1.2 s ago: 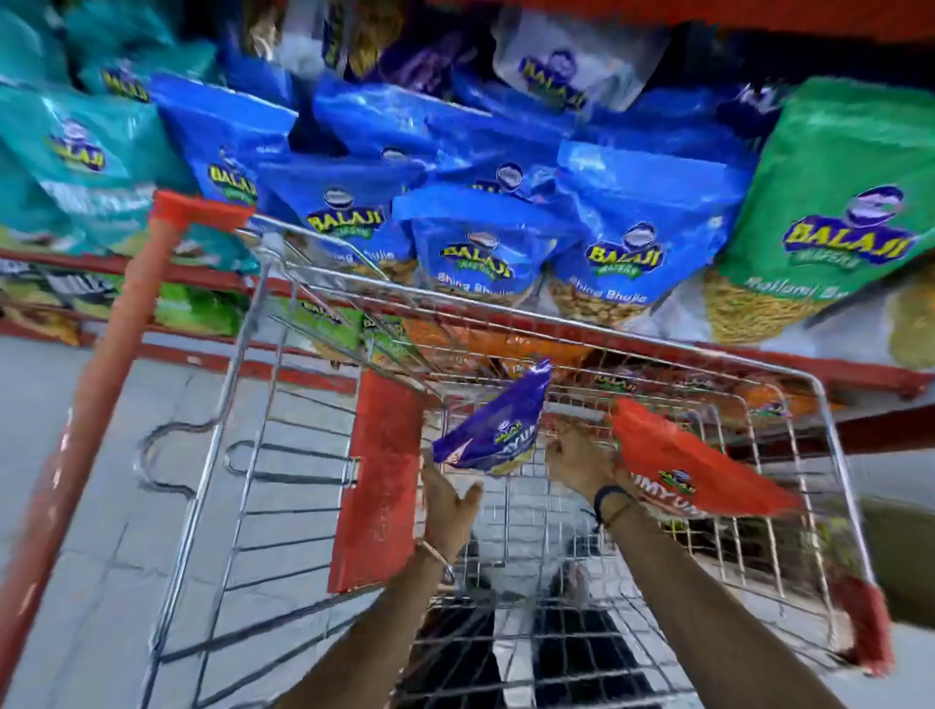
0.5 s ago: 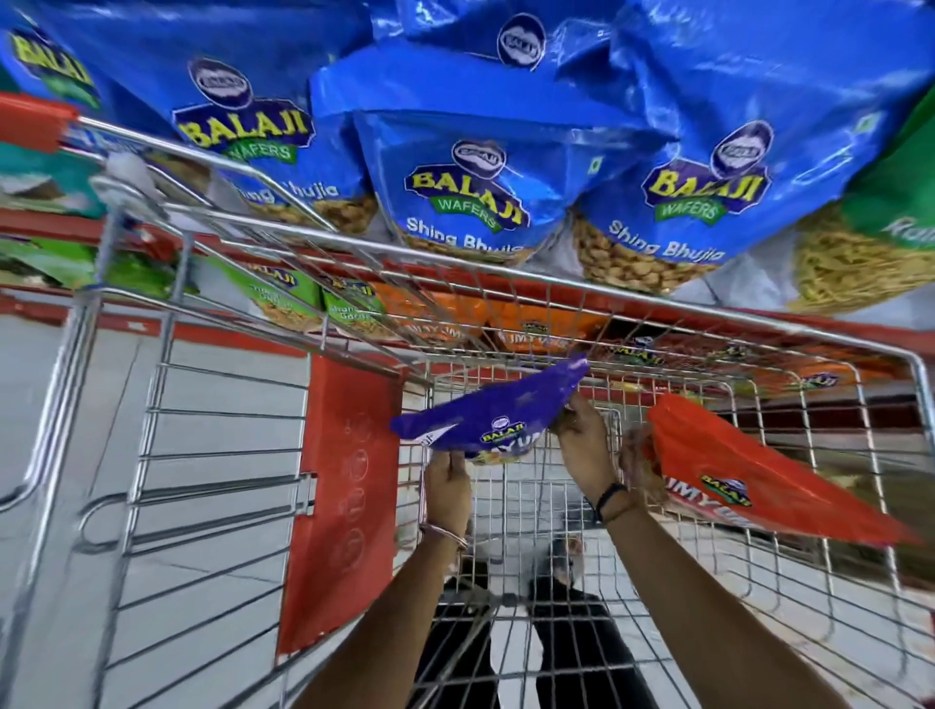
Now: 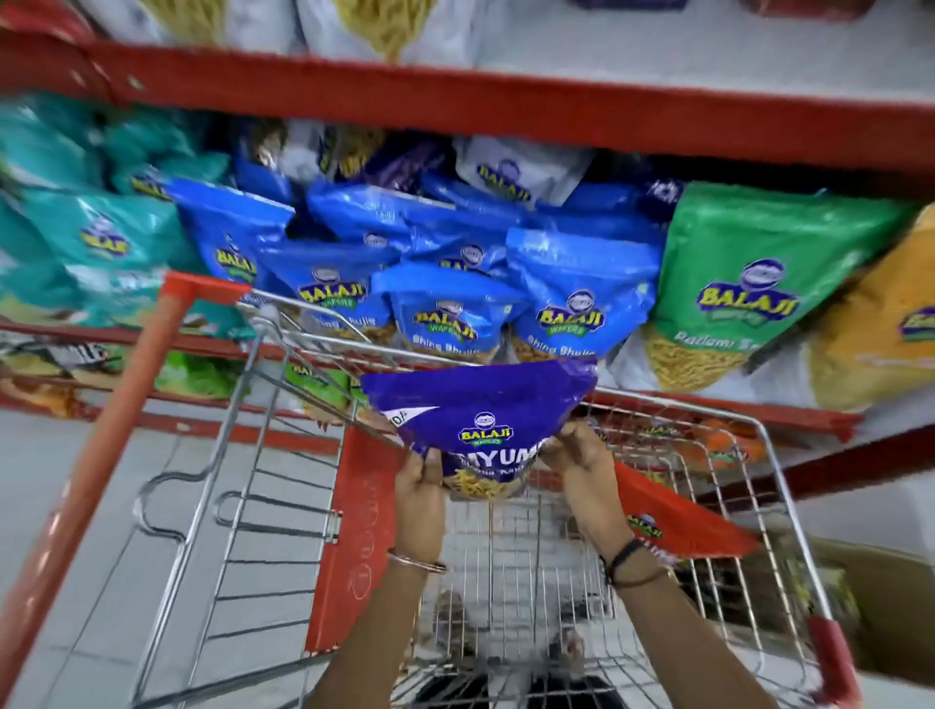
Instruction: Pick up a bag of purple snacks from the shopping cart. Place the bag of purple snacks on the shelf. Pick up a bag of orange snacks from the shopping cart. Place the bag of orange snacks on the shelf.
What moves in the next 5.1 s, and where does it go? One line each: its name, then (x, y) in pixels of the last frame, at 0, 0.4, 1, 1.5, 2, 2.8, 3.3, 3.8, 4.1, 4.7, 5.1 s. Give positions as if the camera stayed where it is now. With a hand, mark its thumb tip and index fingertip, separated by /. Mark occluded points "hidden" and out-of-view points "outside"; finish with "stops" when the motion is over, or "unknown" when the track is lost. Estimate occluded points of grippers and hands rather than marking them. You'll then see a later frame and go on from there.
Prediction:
purple Numyums snack bag: (484, 430) (576, 251) outside outside outside outside stops
orange Numyums snack bag: (665, 523) (665, 523) (665, 523) (665, 523) (665, 523) (665, 523) (665, 523) (639, 523) (643, 509) (798, 393) outside
left hand: (435, 451)/(448, 443) (470, 290)/(501, 294) outside outside outside (689, 221)/(692, 135) (586, 499)/(567, 435) (603, 525)/(614, 506) (598, 512)/(617, 504) (681, 414)/(709, 401) outside
right hand: (547, 449)/(546, 443) (690, 295)/(727, 310) outside outside outside (858, 227)/(822, 198) (709, 588)/(719, 540) (702, 570)/(693, 558) (714, 555)/(700, 554) (868, 434)/(903, 466) outside

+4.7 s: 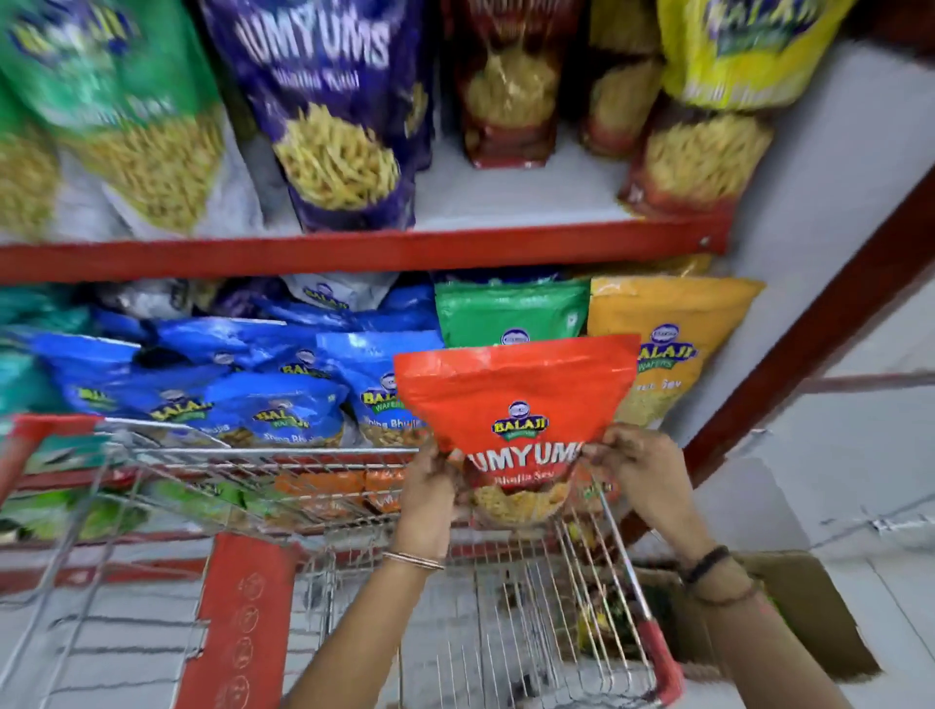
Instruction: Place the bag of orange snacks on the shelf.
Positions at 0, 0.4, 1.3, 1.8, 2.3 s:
orange Numyums snack bag: (519, 427) (557, 170) (538, 43) (545, 48) (545, 48)
left hand: (459, 459)/(469, 445) (459, 223)/(471, 196) (475, 105)/(467, 110) (468, 108)/(487, 110) (479, 128)/(478, 117)
right hand: (588, 448)/(608, 468) (645, 218)/(637, 214) (615, 70)/(590, 119) (652, 88)/(599, 110) (652, 137)/(607, 155)

